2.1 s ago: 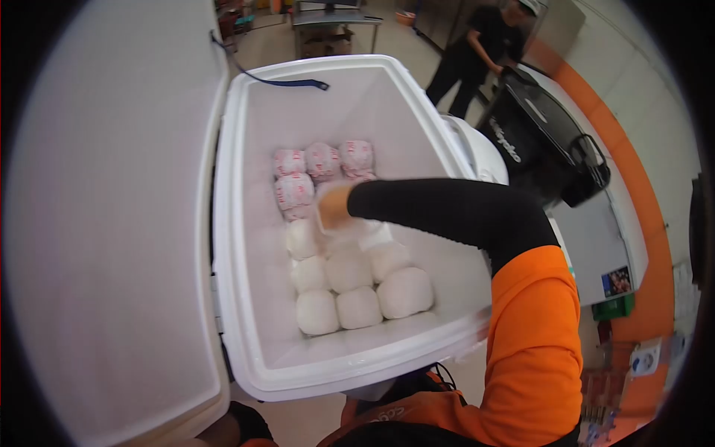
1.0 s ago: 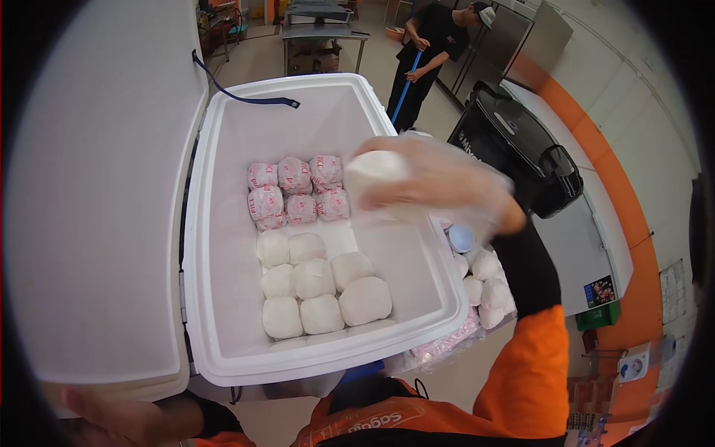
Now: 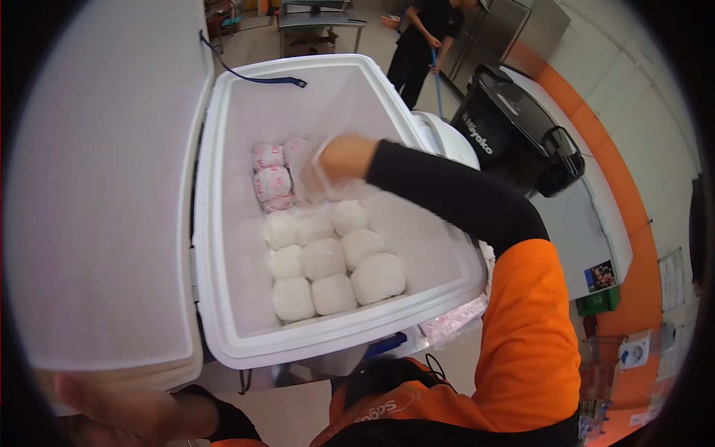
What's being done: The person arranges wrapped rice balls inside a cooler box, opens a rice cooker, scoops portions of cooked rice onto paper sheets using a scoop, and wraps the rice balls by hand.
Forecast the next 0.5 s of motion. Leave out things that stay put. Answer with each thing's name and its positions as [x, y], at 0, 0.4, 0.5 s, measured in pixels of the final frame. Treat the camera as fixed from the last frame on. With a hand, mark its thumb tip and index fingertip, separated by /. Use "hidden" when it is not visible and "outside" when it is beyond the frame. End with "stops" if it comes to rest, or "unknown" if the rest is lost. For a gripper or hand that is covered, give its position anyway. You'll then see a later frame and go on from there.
white cooler lid: [109, 201] [127, 176] [126, 174]
left hand: [72, 376]/[65, 354] [55, 363]/[54, 342] [56, 363]/[57, 345]
right hand: [321, 197]/[316, 187] [450, 262]/[451, 241] [434, 263]/[438, 236]

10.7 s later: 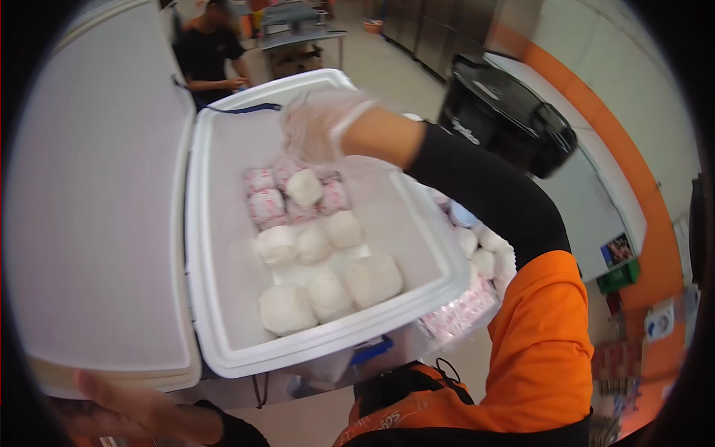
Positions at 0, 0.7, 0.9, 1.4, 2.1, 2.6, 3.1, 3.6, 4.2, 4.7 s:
white cooler lid: [101, 201] [122, 186] [110, 213] [65, 249] [75, 248] [103, 213] [130, 186] [106, 219] [79, 255] [99, 256]
white wrapped rice ball: hidden [455, 270] [482, 251] [292, 247] [292, 277] stops
white wrapped rice ball: hidden hidden hidden hidden hidden hidden [505, 264] [513, 191] [321, 255] [322, 264]
right hand: [314, 158]/[310, 149] [447, 275]/[467, 261] [490, 236]/[479, 234] [292, 267]/[293, 247] [316, 278]/[311, 274] [381, 145]/[383, 154] [497, 268]/[508, 248] [522, 219]/[492, 167] [319, 273]/[321, 263] [309, 267]/[319, 264]

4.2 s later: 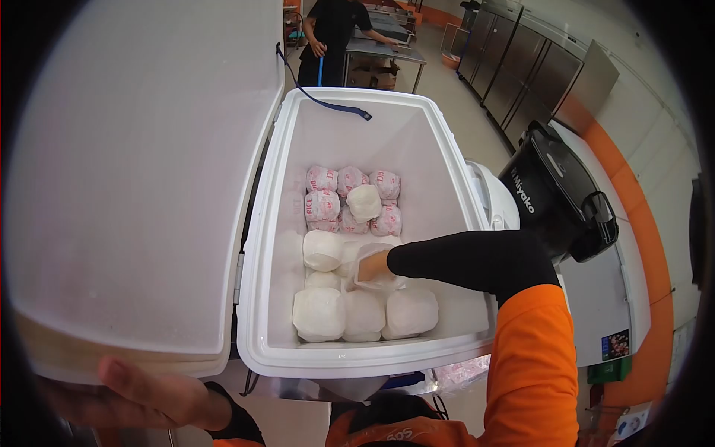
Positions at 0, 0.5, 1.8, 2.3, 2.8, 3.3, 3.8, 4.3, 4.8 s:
white cooler lid: [136, 190] [154, 199] [177, 178] [177, 175] [218, 146] [195, 150] [166, 191] [147, 197] [169, 192]
white wrapped rice ball: [360, 272] [357, 280] [357, 288] [352, 284] stops
white wrapped rice ball: hidden hidden hidden hidden [543, 293] [523, 293] [382, 230] [383, 277] [395, 271]
right hand: [357, 289]/[360, 280] [350, 280]/[357, 279] [351, 294]/[350, 289] [346, 292]/[344, 285] [548, 253]/[545, 261] [515, 300]/[528, 280] [405, 249]/[376, 219] [387, 296]/[374, 290] [412, 163]/[399, 152]

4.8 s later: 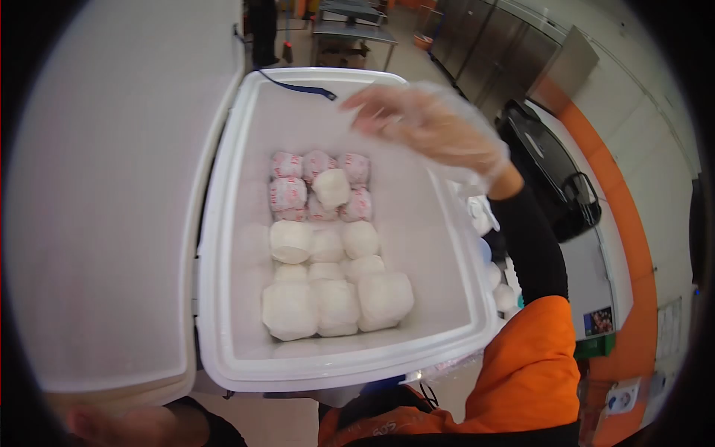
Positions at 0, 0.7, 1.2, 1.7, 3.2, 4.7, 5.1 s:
white cooler lid: [112, 201] [142, 138] [84, 181] [29, 199] [49, 210] [118, 120] [165, 120]
white wrapped rice ball: hidden [481, 305] [545, 207] [293, 256] [291, 271] stops
white wrapped rice ball: [385, 297] [385, 297] [385, 297] hidden [329, 215] [290, 158] [290, 158]
right hand: [380, 144]/[364, 132] [473, 312]/[489, 295] [556, 237]/[525, 174] [305, 274]/[286, 245] [310, 232]/[313, 224] [508, 159]/[509, 156] [506, 322]/[510, 330]

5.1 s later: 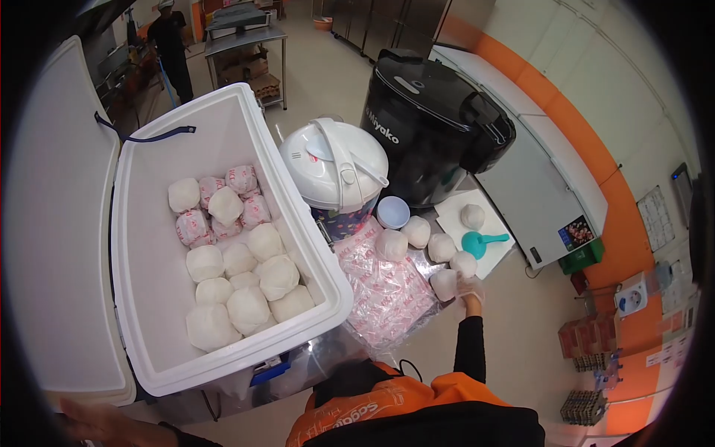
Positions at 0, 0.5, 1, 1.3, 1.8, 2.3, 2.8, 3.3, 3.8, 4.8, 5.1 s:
white cooler lid: [61, 229] [60, 226] [34, 283] hidden hidden hidden [43, 270] [69, 228] [62, 229] hidden hidden
white wrapped rice ball: [445, 284] [433, 273] [377, 187] [180, 246] [222, 276] [231, 279] [238, 279] stops
white wrapped rice ball: [464, 264] [464, 264] [464, 264] [464, 264] [464, 264] [464, 264] [464, 264] [464, 264] [456, 273] [253, 251] [262, 249]
right hand: [454, 270]/[463, 276] [436, 261]/[432, 266] [422, 187]/[418, 141] [201, 257]/[188, 228] [215, 289]/[216, 267] [235, 291]/[238, 289] [182, 257]/[205, 250] [465, 255]/[475, 266] [458, 265]/[466, 269] [242, 249]/[246, 234] [240, 246]/[246, 236]

